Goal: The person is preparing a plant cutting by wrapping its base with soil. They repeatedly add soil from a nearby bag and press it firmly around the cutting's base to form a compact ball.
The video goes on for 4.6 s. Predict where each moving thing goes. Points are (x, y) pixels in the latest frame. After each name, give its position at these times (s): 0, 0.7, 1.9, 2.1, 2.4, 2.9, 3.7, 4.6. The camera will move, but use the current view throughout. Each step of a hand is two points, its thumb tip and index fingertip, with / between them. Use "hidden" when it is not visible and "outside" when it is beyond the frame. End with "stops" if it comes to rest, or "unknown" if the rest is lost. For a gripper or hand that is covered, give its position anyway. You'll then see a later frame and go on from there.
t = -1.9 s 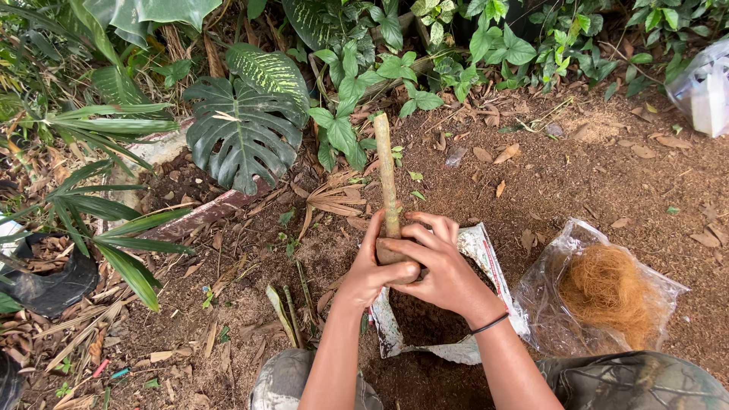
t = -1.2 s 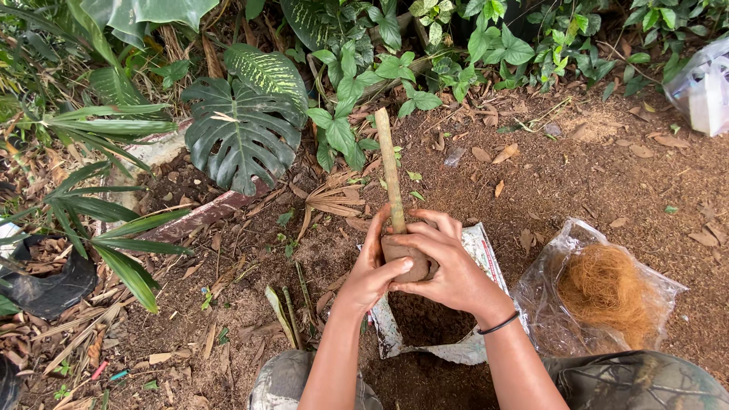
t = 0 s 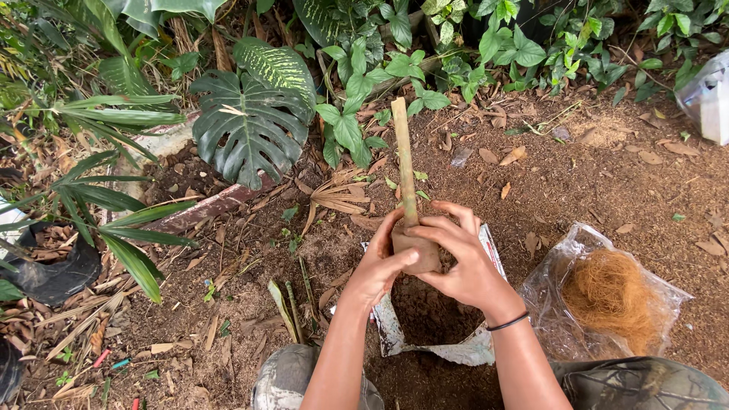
plant cutting with soil ball: (410, 205) (424, 203) (423, 202) (421, 201) (427, 204) (431, 205) (423, 199) (407, 207)
left hand: (418, 257)/(406, 209) (410, 233)/(427, 225) (421, 245)/(426, 221) (420, 246)/(421, 221) (424, 251)/(422, 221) (431, 261)/(422, 216) (413, 249)/(417, 214) (413, 248)/(409, 214)
right hand: (407, 276)/(409, 232) (413, 285)/(415, 221) (426, 277)/(424, 222) (420, 277)/(422, 221) (438, 245)/(427, 226) (443, 241)/(435, 233) (423, 275)/(424, 224) (403, 283)/(409, 233)

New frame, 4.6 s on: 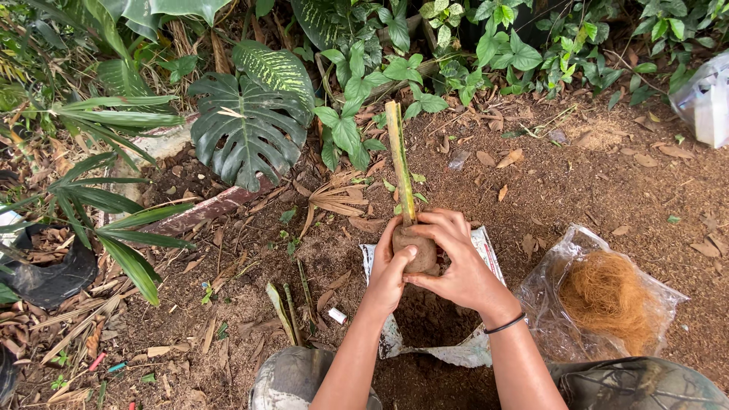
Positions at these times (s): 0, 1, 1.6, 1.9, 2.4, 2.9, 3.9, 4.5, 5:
plant cutting with soil ball: (408, 207) (408, 206) (406, 206) (408, 207) (399, 203) (395, 202) (393, 198) (396, 199) (400, 201)
left hand: (414, 248)/(409, 215) (408, 253)/(405, 215) (400, 246)/(403, 215) (403, 247)/(404, 215) (402, 241)/(395, 207) (388, 233)/(394, 207) (389, 236)/(390, 206) (393, 238)/(393, 212) (393, 240)/(401, 211)
right hand: (403, 284)/(409, 233) (418, 258)/(420, 233) (416, 257)/(420, 228) (417, 256)/(421, 228) (406, 274)/(412, 217) (449, 245)/(448, 239) (452, 313)/(453, 298) (445, 306)/(450, 292) (453, 307)/(454, 300)

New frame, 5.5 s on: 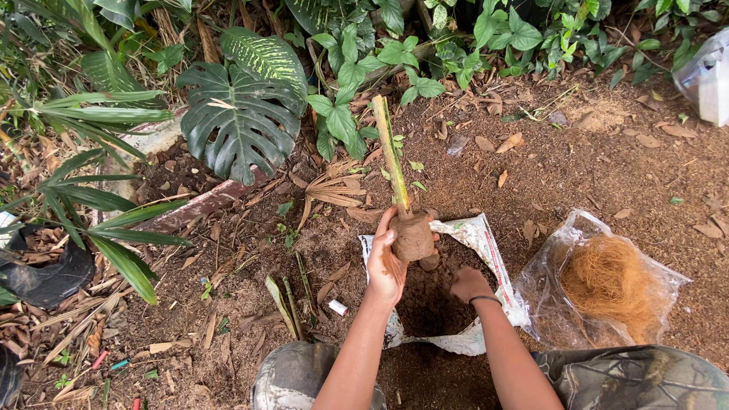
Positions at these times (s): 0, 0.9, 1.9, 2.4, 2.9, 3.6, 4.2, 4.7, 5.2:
plant cutting with soil ball: (400, 195) (385, 190) (396, 194) (405, 195) (400, 193) (406, 192) (406, 196) (400, 200) (410, 197)
left hand: (393, 232)/(401, 204) (379, 225)/(391, 198) (385, 228)/(395, 203) (397, 228)/(403, 206) (399, 224)/(403, 200) (420, 241)/(405, 205) (424, 247)/(408, 209) (412, 247)/(405, 210) (406, 230)/(411, 207)
right hand: (456, 288)/(456, 288) (445, 237)/(440, 229) (445, 229)/(441, 230) (456, 215)/(437, 208) (416, 246)/(423, 230) (433, 249)/(433, 236) (429, 249)/(439, 223) (414, 286)/(419, 223) (416, 277)/(421, 219)

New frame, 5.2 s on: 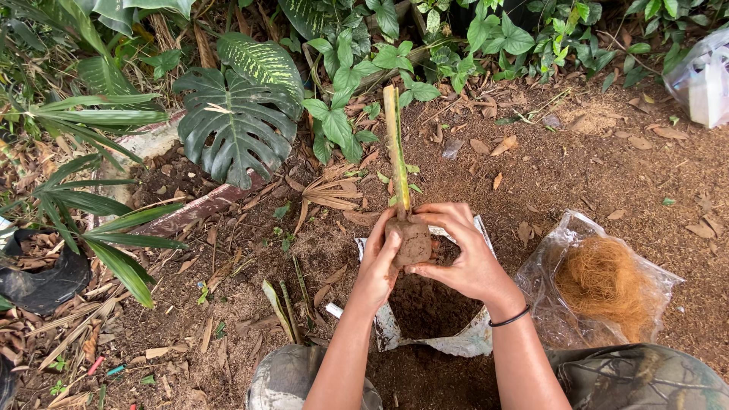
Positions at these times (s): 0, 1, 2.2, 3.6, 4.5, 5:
left hand: (398, 231)/(404, 209) (412, 246)/(409, 212) (412, 247)/(398, 212) (406, 252)/(401, 208) (425, 241)/(403, 205) (431, 253)/(407, 206)
right hand: (408, 277)/(413, 220) (422, 253)/(420, 226) (421, 253)/(413, 225) (428, 250)/(423, 215) (433, 251)/(426, 219) (438, 247)/(427, 221)

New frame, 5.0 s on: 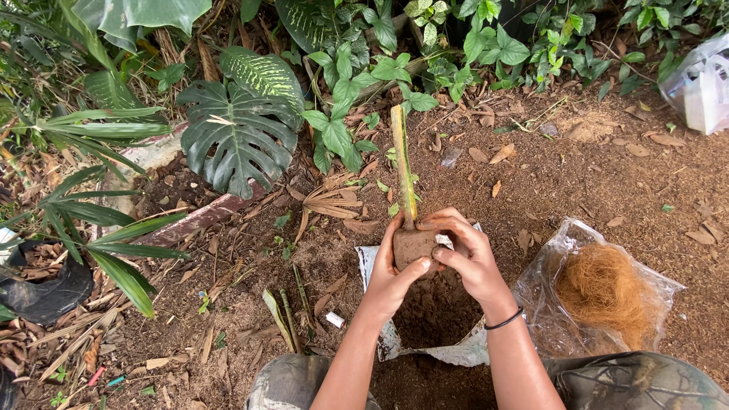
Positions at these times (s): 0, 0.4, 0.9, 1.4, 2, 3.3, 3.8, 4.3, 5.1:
left hand: (429, 260)/(406, 214) (421, 257)/(403, 215) (418, 252)/(404, 217) (410, 250)/(402, 218) (406, 250)/(394, 207) (420, 262)/(411, 222) (425, 269)/(417, 228) (418, 263)/(415, 225) (414, 255)/(399, 229)
right hand: (436, 254)/(426, 229) (431, 245)/(420, 228) (427, 247)/(420, 230) (425, 244)/(416, 229) (405, 281)/(405, 235) (422, 272)/(415, 234) (431, 262)/(421, 239) (428, 253)/(417, 239) (408, 279)/(399, 239)

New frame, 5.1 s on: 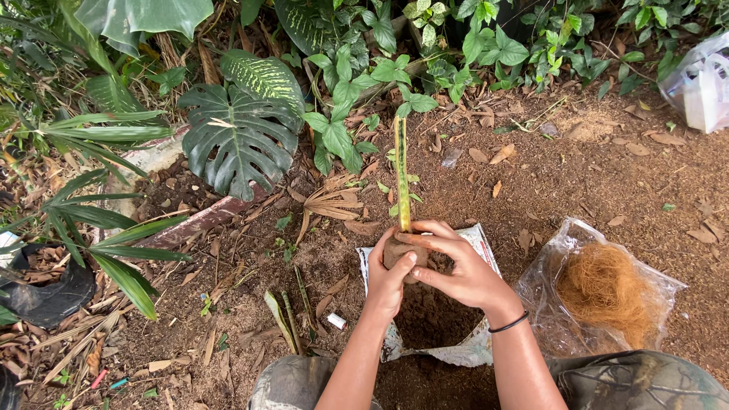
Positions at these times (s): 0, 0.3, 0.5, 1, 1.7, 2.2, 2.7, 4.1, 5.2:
plant cutting with soil ball: (404, 214) (402, 210) (404, 213) (389, 213) (400, 211) (399, 211) (397, 211) (414, 211) (416, 217)
left hand: (414, 255)/(400, 229) (395, 247)/(398, 213) (412, 266)/(402, 214) (423, 261)/(404, 218) (434, 275)/(399, 217) (426, 263)/(410, 224) (429, 267)/(398, 218) (428, 261)/(424, 239) (396, 233)/(429, 237)
right hand: (408, 278)/(398, 239) (405, 282)/(399, 230) (405, 294)/(402, 238) (401, 290)/(395, 244) (401, 291)/(396, 243) (404, 283)/(399, 242) (401, 280)/(398, 242) (411, 291)/(405, 232) (417, 291)/(414, 238)

